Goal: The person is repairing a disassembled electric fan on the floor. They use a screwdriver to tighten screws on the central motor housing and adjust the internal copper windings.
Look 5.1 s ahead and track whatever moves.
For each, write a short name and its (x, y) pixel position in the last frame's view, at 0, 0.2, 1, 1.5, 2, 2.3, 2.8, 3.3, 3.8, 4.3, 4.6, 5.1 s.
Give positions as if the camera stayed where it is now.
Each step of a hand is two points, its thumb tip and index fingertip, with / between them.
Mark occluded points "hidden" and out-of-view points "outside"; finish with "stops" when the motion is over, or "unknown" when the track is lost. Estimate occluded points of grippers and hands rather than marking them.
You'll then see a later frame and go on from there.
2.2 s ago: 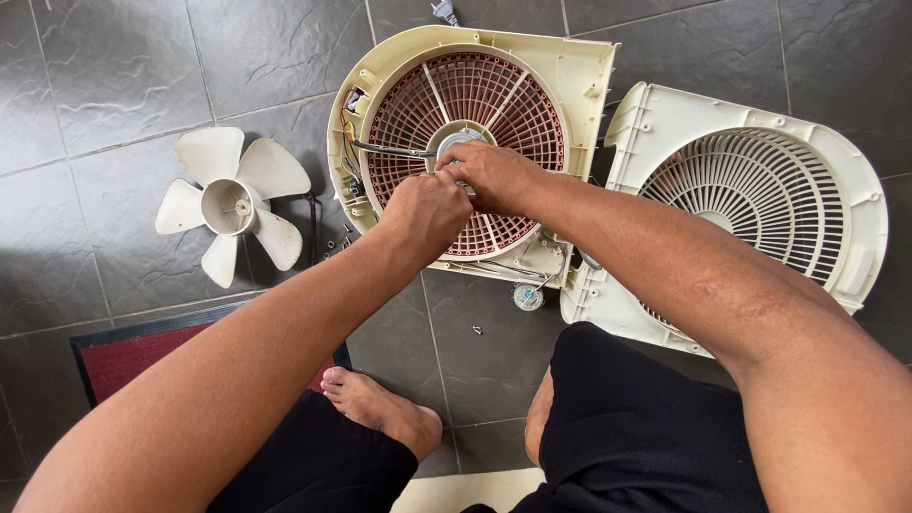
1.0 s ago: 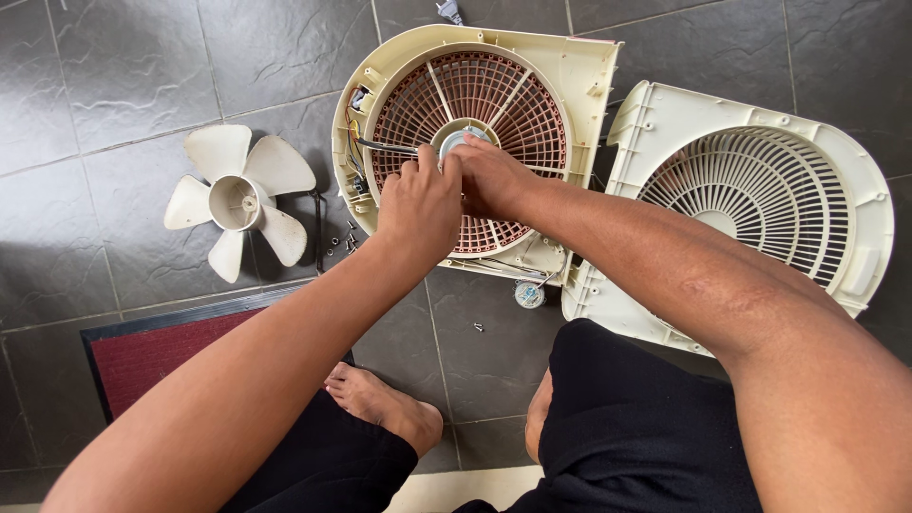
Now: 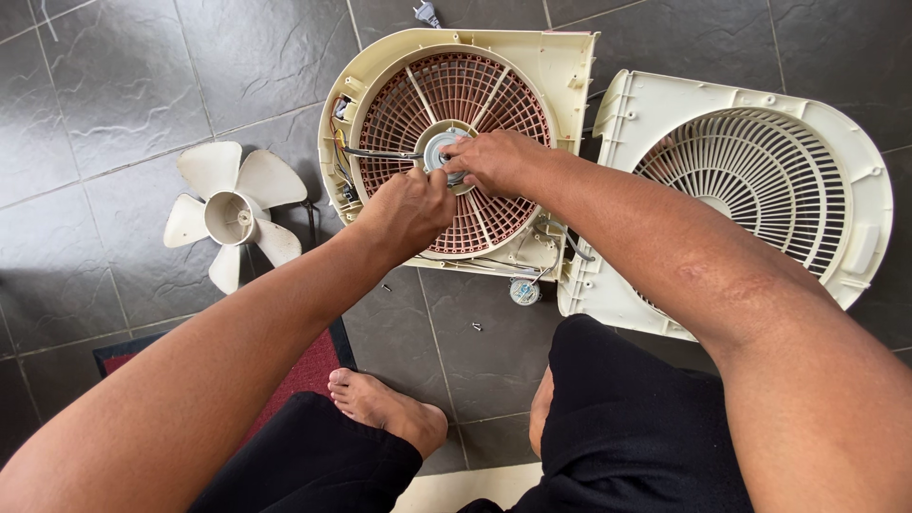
left hand: (431, 206)/(421, 197) (425, 205)/(419, 196) (430, 206)/(431, 199) (431, 201)/(430, 157) (468, 174)/(424, 164) (441, 191)/(428, 157) (455, 179)/(417, 194) (456, 182)/(412, 178) (431, 194)/(423, 174) (466, 185)/(418, 209) (436, 184)/(417, 166) (439, 190)/(428, 150)
right hand: (468, 188)/(443, 174) (463, 199)/(456, 174) (446, 193)/(451, 186) (444, 192)/(441, 175) (454, 187)/(449, 176) (447, 187)/(447, 171) (447, 198)/(436, 183) (447, 195)/(428, 163) (445, 193)/(436, 172) (449, 190)/(437, 180) (444, 188)/(441, 176) (443, 187)/(451, 178)

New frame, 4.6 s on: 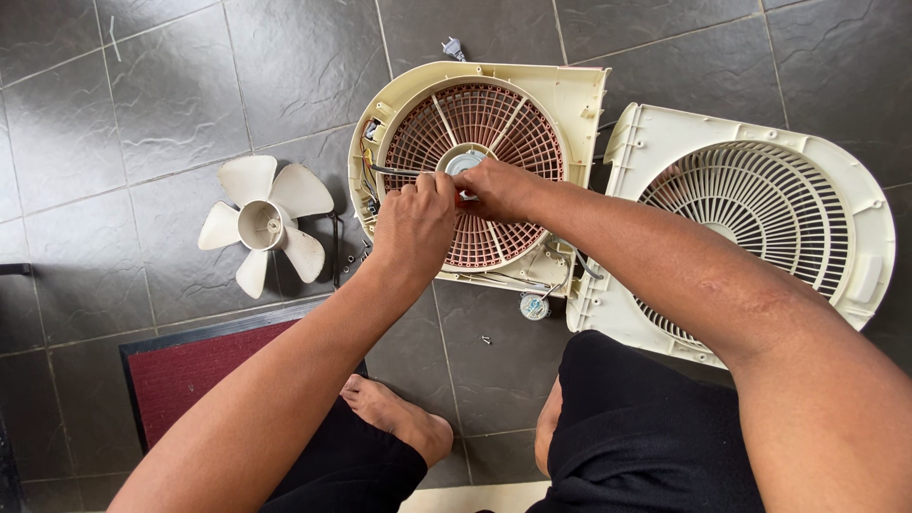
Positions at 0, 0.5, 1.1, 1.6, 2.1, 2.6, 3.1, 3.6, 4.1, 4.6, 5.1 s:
red-handled screwdriver: (457, 198) (460, 196) (447, 178) (445, 185) (451, 186) (454, 188) (450, 185) (471, 183) (473, 185) (468, 183) (461, 181)
left hand: (449, 207)/(433, 190) (452, 212)/(443, 176) (462, 195)/(421, 188) (466, 200)/(426, 191) (473, 204)/(430, 200) (467, 202)/(431, 189) (479, 189)/(426, 193) (494, 191)/(448, 179) (475, 198)/(448, 177) (493, 179)/(445, 186) (489, 183)/(442, 178)
right hand: (457, 211)/(454, 199) (456, 210)/(463, 201) (447, 204)/(447, 177) (446, 211)/(436, 180) (450, 217)/(445, 187) (457, 214)/(438, 184) (452, 203)/(450, 186) (470, 203)/(470, 176) (469, 201)/(465, 167) stops

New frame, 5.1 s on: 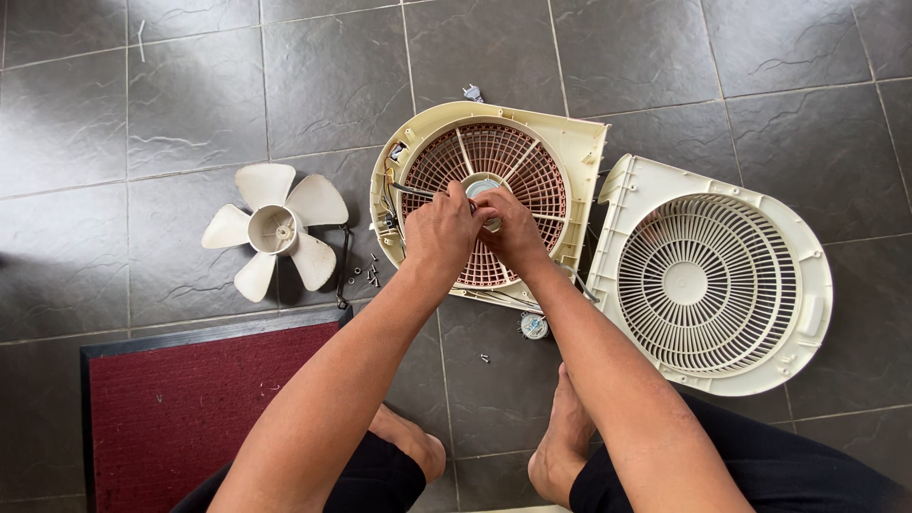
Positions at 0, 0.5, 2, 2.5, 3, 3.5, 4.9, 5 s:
left hand: (496, 211)/(455, 205) (497, 221)/(468, 200) (503, 222)/(470, 206) (494, 228)/(455, 203) (498, 226)/(461, 201) (496, 216)/(455, 203) (492, 223)/(470, 192) (497, 222)/(467, 192)

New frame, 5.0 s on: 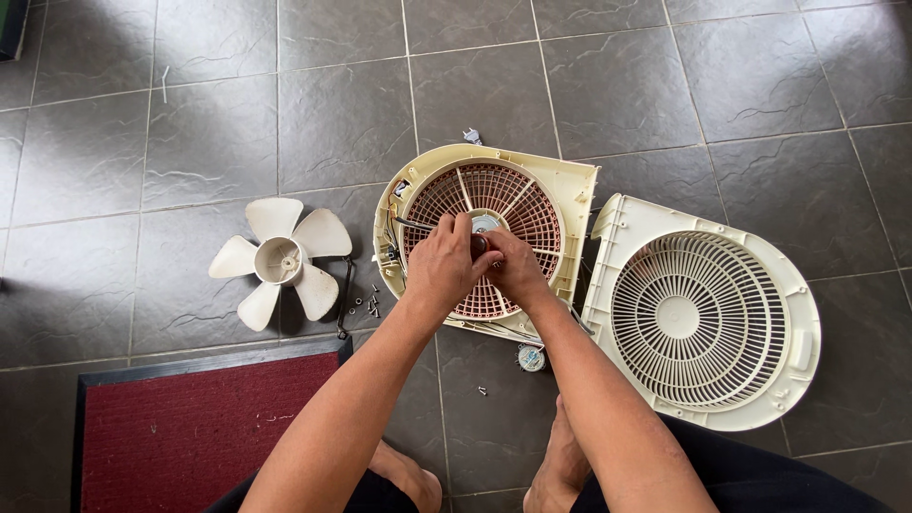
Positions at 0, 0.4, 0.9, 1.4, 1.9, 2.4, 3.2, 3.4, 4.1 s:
red-handled screwdriver: (479, 242) (476, 242) (472, 238) (454, 238) (452, 242) (451, 234) (435, 217) (427, 218) (417, 223)
small metal screw: hidden hidden hidden (482, 261) (484, 263) (482, 265) (433, 360) (427, 356) hidden
left hand: (495, 256)/(467, 228) (496, 256)/(466, 227) (483, 254)/(469, 228) (482, 237)/(445, 241) (478, 235)/(441, 243) (474, 225)/(440, 233) (461, 205)/(428, 216) (452, 207)/(421, 219) (442, 213)/(413, 223)
right hand: (474, 259)/(475, 237) (468, 261)/(472, 237) (484, 258)/(482, 234) (473, 265)/(485, 260) (475, 263)/(482, 265) (475, 264)/(485, 265) (434, 356)/(438, 354) (428, 353)/(432, 350) (419, 341)/(419, 335)

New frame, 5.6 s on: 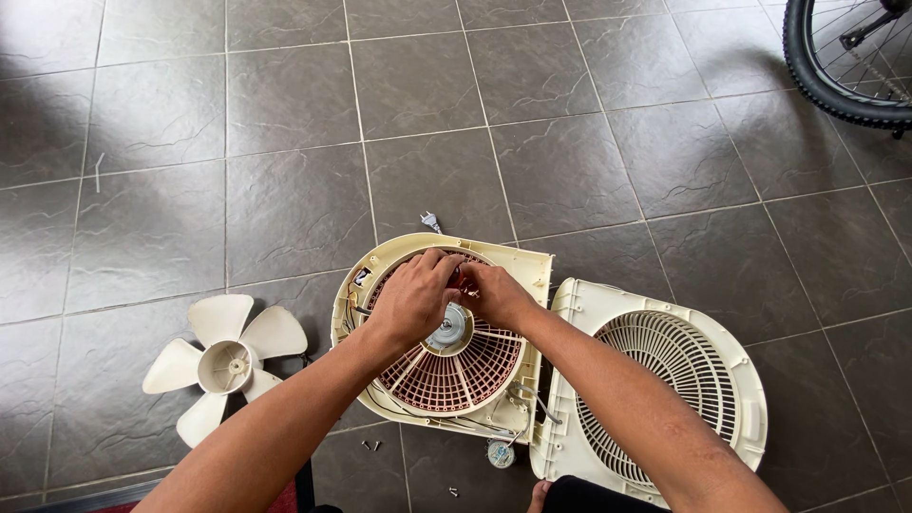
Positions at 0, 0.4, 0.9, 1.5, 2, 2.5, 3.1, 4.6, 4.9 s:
left hand: (455, 293)/(457, 258) (457, 288)/(459, 254) (456, 287)/(454, 252) (457, 287)/(454, 255) (459, 286)/(455, 252) (459, 290)/(447, 264) (466, 284)/(437, 271) (451, 269)/(440, 258) (466, 274)/(436, 265)

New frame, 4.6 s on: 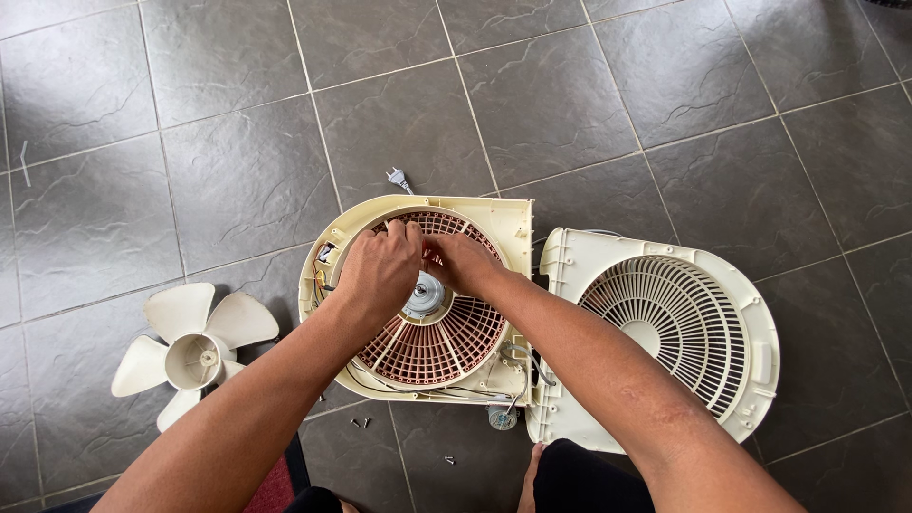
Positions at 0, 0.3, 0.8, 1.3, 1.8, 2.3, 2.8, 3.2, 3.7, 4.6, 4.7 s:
red-handled screwdriver: (426, 254) (427, 255) (425, 244) (423, 255) (419, 248) (416, 246) (424, 256) (402, 247) (426, 254) (421, 261) (421, 262)
left hand: (414, 254)/(400, 241) (432, 258)/(396, 251) (438, 254)/(400, 247) (408, 258)/(404, 233) (432, 254)/(399, 245) (428, 250)/(393, 243) (417, 266)/(408, 243) (426, 248)/(377, 267) (405, 266)/(408, 242) (392, 269)/(401, 245) (394, 271)/(403, 244)
right hand: (421, 264)/(420, 254) (423, 262)/(427, 261) (418, 260)/(421, 242) (417, 267)/(414, 245) (415, 263)/(419, 255) (417, 265)/(415, 252) (419, 269)/(420, 257) (410, 266)/(405, 252) (422, 267)/(421, 256) (429, 305)/(428, 276) (427, 304)/(430, 275)

